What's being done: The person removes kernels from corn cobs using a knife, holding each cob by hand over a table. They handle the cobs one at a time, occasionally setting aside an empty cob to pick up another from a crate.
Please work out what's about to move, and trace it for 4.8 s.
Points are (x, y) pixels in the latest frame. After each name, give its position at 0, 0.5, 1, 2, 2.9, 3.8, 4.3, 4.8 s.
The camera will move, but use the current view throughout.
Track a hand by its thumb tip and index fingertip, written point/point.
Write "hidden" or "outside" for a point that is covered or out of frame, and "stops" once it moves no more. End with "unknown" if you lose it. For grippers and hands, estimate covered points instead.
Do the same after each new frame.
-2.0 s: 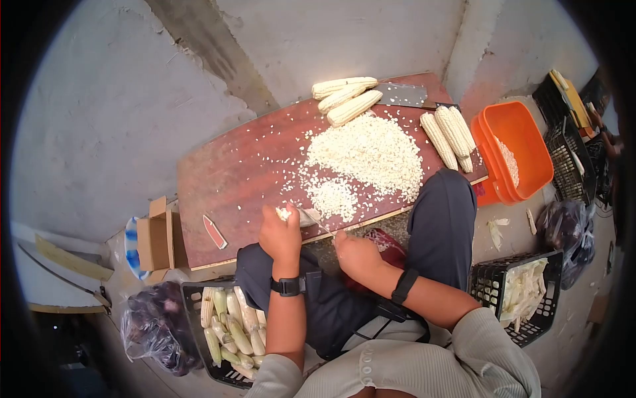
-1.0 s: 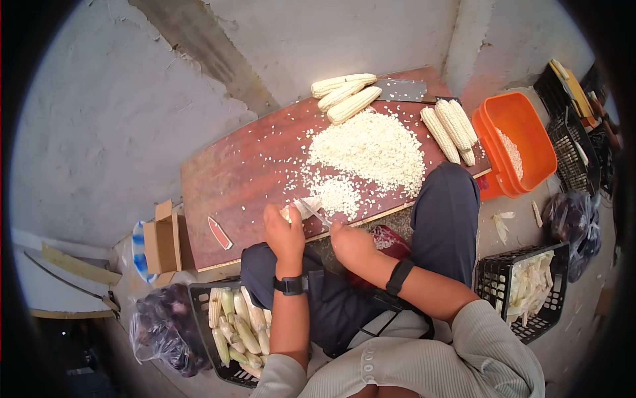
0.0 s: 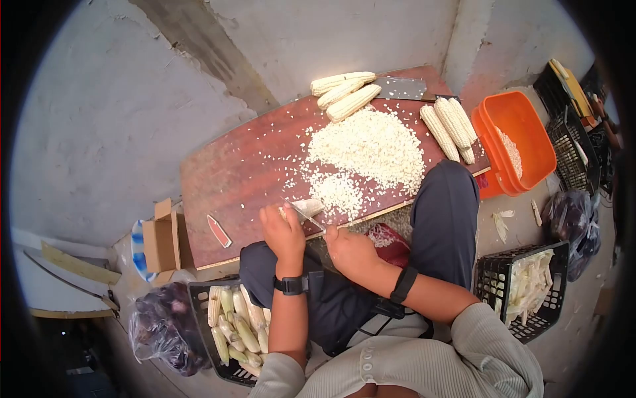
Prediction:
small knife: (311, 220) (308, 212) (316, 218) (311, 215) (287, 205) (286, 203) (310, 220) (291, 203)
right hand: (326, 238)/(336, 237) (321, 227)/(327, 227) (326, 229)/(332, 231) (329, 236)/(333, 226) (305, 222)/(312, 221) (305, 221)/(310, 219) (330, 240)/(335, 240) (308, 221)/(312, 219)

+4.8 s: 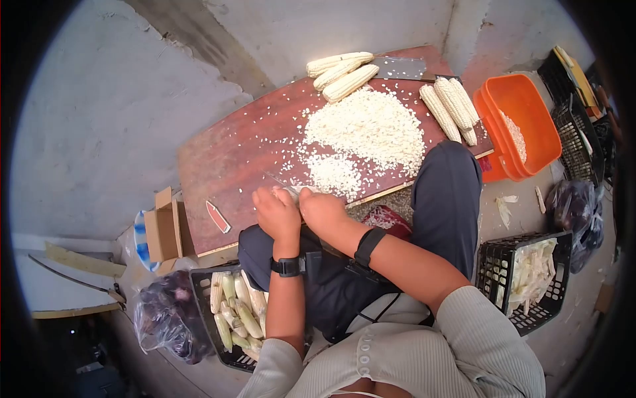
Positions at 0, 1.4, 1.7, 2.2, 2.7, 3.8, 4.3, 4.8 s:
partly shelled corn cob: (295, 192) (299, 196) (303, 192) (283, 197) (263, 187) (275, 181) (298, 189) (300, 187)
small knife: (287, 186) (321, 208) (315, 193) (324, 186) (327, 178) (340, 191) (319, 184) (315, 174)
left hand: (278, 188)/(272, 194) (281, 187)/(275, 195) (289, 183)/(283, 191) (249, 195)/(257, 206) (226, 203)/(240, 201) (236, 189)/(251, 189) (289, 179)/(284, 179) (288, 177)/(283, 182)
right hand: (304, 203)/(309, 202) (338, 221)/(340, 220) (328, 206)/(332, 206) (339, 205)/(346, 207) (344, 187)/(355, 187) (363, 193)/(370, 192) (340, 206)/(345, 200) (330, 206)/(339, 203)

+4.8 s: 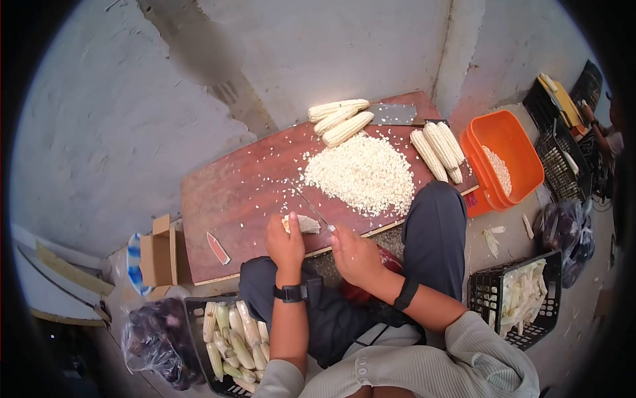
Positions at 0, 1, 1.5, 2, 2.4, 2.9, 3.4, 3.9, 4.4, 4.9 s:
partly shelled corn cob: (302, 224) (316, 221) (301, 223) (304, 222) (311, 222) (312, 230) (309, 225) (300, 229) (304, 225) (307, 220)
small knife: (317, 212) (325, 224) (318, 204) (316, 227) (307, 210) (325, 237) (301, 209) (322, 223) (319, 223) (319, 227)
left hand: (293, 214)/(286, 219) (319, 214)/(307, 218) (292, 213)/(285, 224) (299, 215)/(289, 223) (313, 217)/(302, 224) (304, 219)/(294, 226) (309, 217)/(300, 223) (289, 219)/(283, 228) (297, 216)/(289, 225) (295, 219)/(288, 223)
right hand: (331, 241)/(338, 239) (331, 234)/(338, 235) (332, 226)/(339, 225) (326, 243)/(333, 242) (327, 232)/(329, 231) (345, 257)/(348, 255) (325, 234)/(327, 233) (337, 242)/(343, 242) (325, 237)/(333, 237) (331, 243)/(339, 244)

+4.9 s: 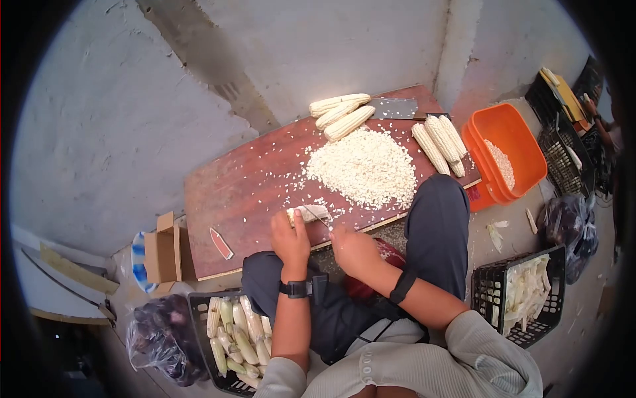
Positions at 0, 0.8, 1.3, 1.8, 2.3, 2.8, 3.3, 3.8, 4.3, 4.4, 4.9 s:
small knife: (320, 220) (331, 201) (321, 218) (327, 208) (323, 190) (318, 207) (331, 213) (326, 222) (323, 210) (321, 213) (316, 218)
left hand: (297, 212)/(289, 216) (296, 209)/(289, 211) (301, 209)/(290, 208) (323, 213)/(310, 208) (300, 214)/(288, 207) (310, 210)/(299, 204) (298, 213)/(291, 213) (305, 209)/(297, 213) (304, 210)/(294, 209) (299, 216)/(288, 212) (306, 216)/(299, 215)
right hand: (332, 236)/(340, 237) (341, 220)/(344, 219) (333, 236)/(342, 235) (340, 221)/(342, 220) (337, 216)/(343, 215) (333, 225)/(335, 223) (338, 225)/(343, 223) (339, 238)/(344, 236) (337, 230)/(342, 227) (338, 228)/(343, 227) (335, 235)/(338, 236)

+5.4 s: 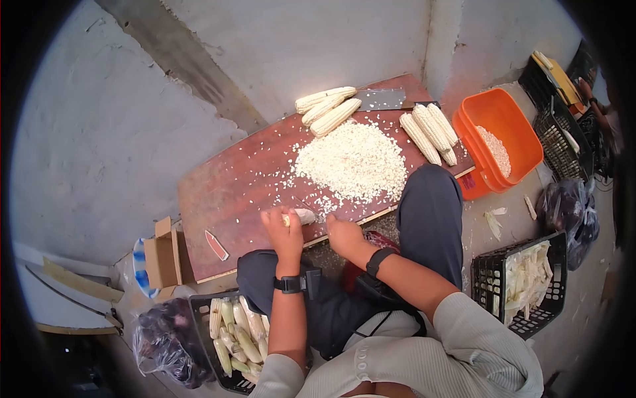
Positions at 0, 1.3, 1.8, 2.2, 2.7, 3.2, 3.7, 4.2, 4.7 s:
small knife: (322, 211) (311, 209) (316, 223) (310, 208) (324, 207) (317, 226) (310, 211) (314, 225) (297, 211)
left hand: (292, 211)/(285, 210) (286, 214)/(280, 216) (286, 213)/(279, 215) (309, 212)/(300, 216) (283, 216)/(279, 219) (284, 214)/(280, 218) (284, 219)/(280, 220) (281, 225)/(276, 225) (284, 220)/(278, 225)
right hand: (334, 230)/(335, 228) (325, 227)/(330, 223) (326, 239)/(335, 240) (325, 226)/(329, 226) (331, 225)/(334, 223) (328, 242)/(337, 243) (321, 223)/(324, 222) (329, 241)/(337, 241) (311, 226)/(319, 226)

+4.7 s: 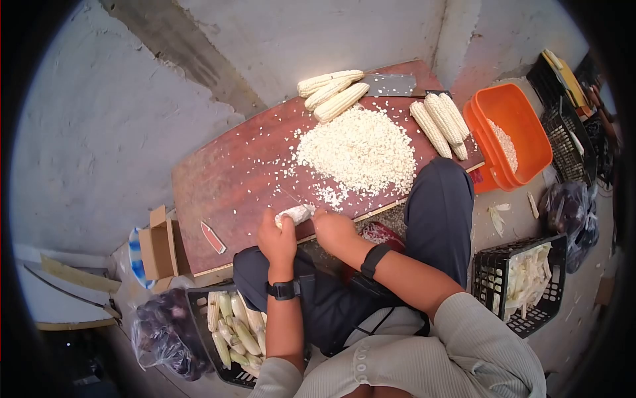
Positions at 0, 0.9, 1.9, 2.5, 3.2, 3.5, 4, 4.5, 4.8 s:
partly shelled corn cob: (295, 215) (296, 218) (291, 215) (285, 211) (292, 220) (289, 216) (297, 228) (299, 219) (298, 220)
small knife: (299, 203) (320, 221) (315, 217) (292, 198) (316, 223) (300, 210) (309, 217) (319, 216) (309, 207)
left hand: (285, 215)/(279, 220) (284, 218)/(277, 219) (281, 211)/(274, 217) stops
right hand: (314, 220)/(322, 220) (339, 239)/(340, 234) (335, 237)/(340, 235) (311, 214)/(314, 213) (333, 241)/(339, 239) (318, 225)/(321, 223) (326, 237)/(330, 234) (334, 235)/(339, 234) (332, 227)/(335, 223)

